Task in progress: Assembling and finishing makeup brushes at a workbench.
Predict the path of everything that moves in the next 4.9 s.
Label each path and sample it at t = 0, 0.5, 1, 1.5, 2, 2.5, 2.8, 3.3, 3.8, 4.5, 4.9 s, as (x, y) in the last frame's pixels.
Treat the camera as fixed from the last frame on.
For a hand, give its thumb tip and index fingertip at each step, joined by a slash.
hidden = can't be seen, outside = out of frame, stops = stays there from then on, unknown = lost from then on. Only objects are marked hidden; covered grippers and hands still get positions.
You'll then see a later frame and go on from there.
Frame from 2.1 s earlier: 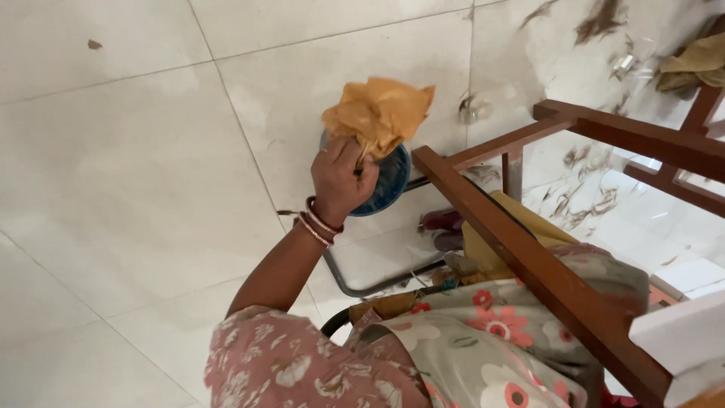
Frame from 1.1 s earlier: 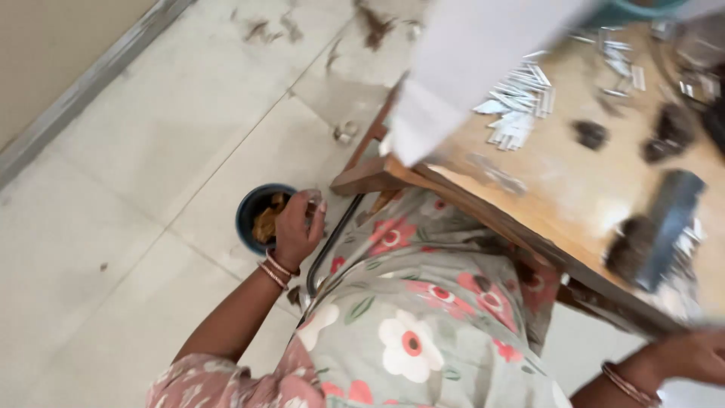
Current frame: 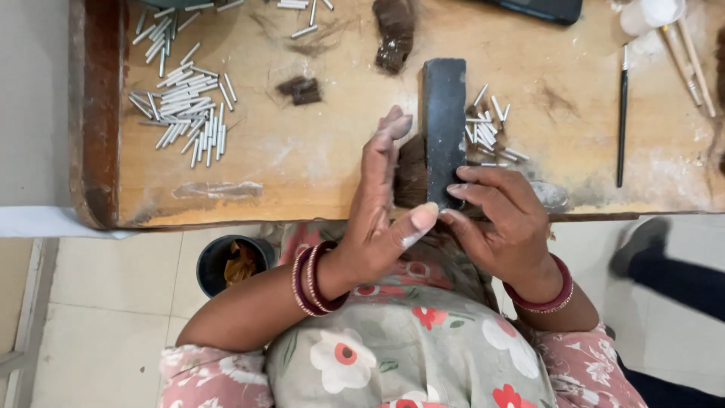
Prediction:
small silver metal ferrule: hidden hidden hidden hidden hidden hidden hidden (447, 197) (458, 202) (456, 215) (451, 218)
left hand: (429, 212)/(402, 127) (366, 164)/(334, 110) (404, 197)/(400, 180) (413, 202)/(405, 202) (433, 213)/(427, 215) (253, 122)/(247, 113) (217, 128)/(219, 118) (427, 191)/(432, 186) (437, 193)/(444, 195) (435, 212)/(443, 202) (435, 214)/(442, 209)
right hand: (445, 211)/(458, 189) (423, 186)/(427, 180) (422, 182)/(431, 180) (448, 212)/(464, 203) (438, 224)/(451, 206) (499, 220)/(506, 207) (495, 218)/(504, 204) (487, 219)/(481, 203) (474, 215)/(485, 203) (465, 219)/(480, 216) (459, 212)/(467, 211)

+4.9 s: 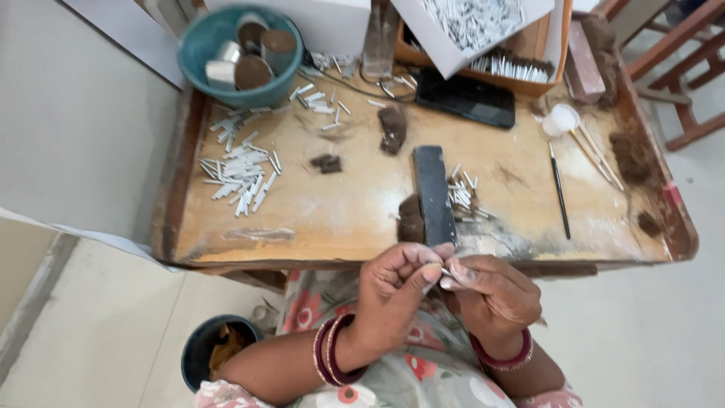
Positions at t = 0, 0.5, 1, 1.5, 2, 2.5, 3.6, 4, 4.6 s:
left hand: (434, 268)/(439, 264) (432, 265)/(433, 266) (408, 261)/(407, 192) (369, 235)/(339, 189) (400, 258)/(401, 235) (402, 255)/(398, 234) (432, 281)/(429, 281) (383, 240)/(375, 241) (341, 221)/(355, 199)
right hand: (453, 267)/(459, 266) (447, 267)/(454, 267) (448, 251)/(457, 235) (422, 259)/(433, 252) (415, 248)/(422, 248) (444, 249)/(453, 243) (432, 291)/(440, 267) (465, 282)/(470, 273) (470, 271)/(473, 262)

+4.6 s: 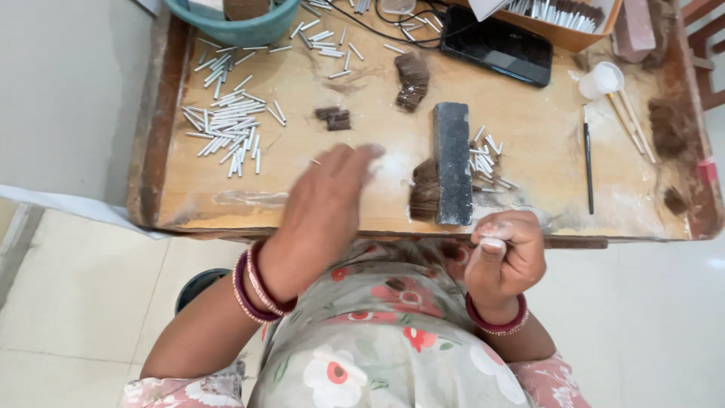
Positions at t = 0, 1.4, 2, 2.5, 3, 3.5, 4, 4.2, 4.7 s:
left hand: (354, 181)/(371, 157) (461, 243)/(465, 238) (461, 248)/(469, 243) (456, 248)/(460, 246) (441, 227)/(438, 202) (460, 226)/(432, 147) (404, 206)/(389, 160) (416, 219)/(416, 190) (425, 216)/(419, 200)
right hand: (492, 241)/(494, 232) (479, 256)/(503, 246) (474, 251)/(491, 248) (468, 249)/(483, 249) (484, 209)/(493, 212) (463, 221)/(473, 207) (432, 213)/(437, 211) (434, 208)/(439, 208) (469, 221)/(479, 216)

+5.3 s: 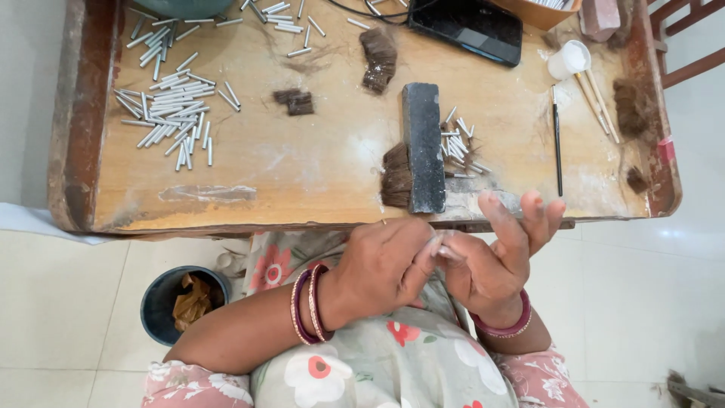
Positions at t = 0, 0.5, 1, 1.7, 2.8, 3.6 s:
small silver metal ferrule: hidden hidden hidden (457, 233) (464, 242) (452, 249)
left hand: (431, 241)/(424, 240) (436, 251)/(429, 255) (269, 133)/(271, 126) (443, 225)/(446, 218) (447, 236)/(452, 233) (438, 247)/(437, 245)
right hand: (448, 239)/(450, 241) (436, 266)/(445, 238) (489, 243)/(488, 235) (484, 249)/(478, 237) (470, 244)/(488, 241) (451, 246)/(467, 248)

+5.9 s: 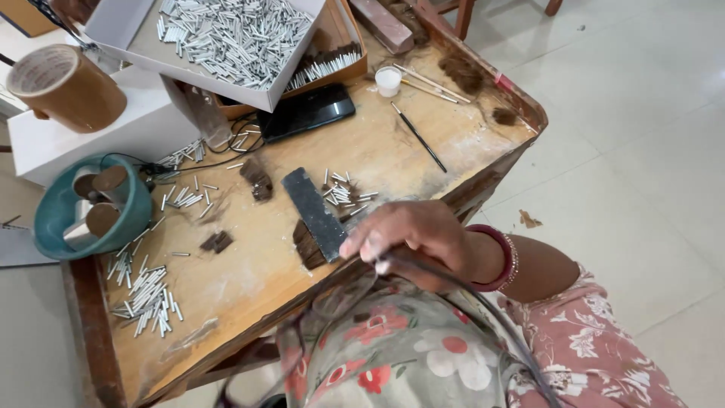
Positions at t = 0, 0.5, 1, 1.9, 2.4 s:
purple-framed eyeglasses: (385, 300) (458, 194) (496, 174) (473, 180) (445, 150)
right hand: (386, 272)/(381, 260) (488, 210)/(492, 191) (541, 201)/(540, 202) (518, 203)/(516, 202) (511, 210)/(501, 199)

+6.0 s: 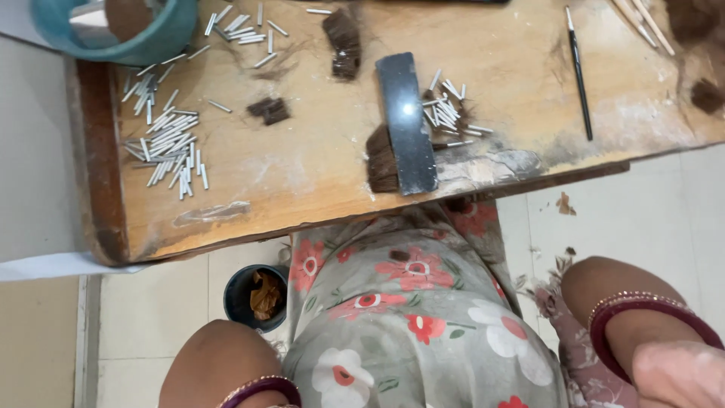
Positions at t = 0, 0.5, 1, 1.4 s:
right hand: (685, 310)/(689, 298) (679, 306)/(683, 294) (673, 245)/(687, 213) (432, 212)/(440, 183)

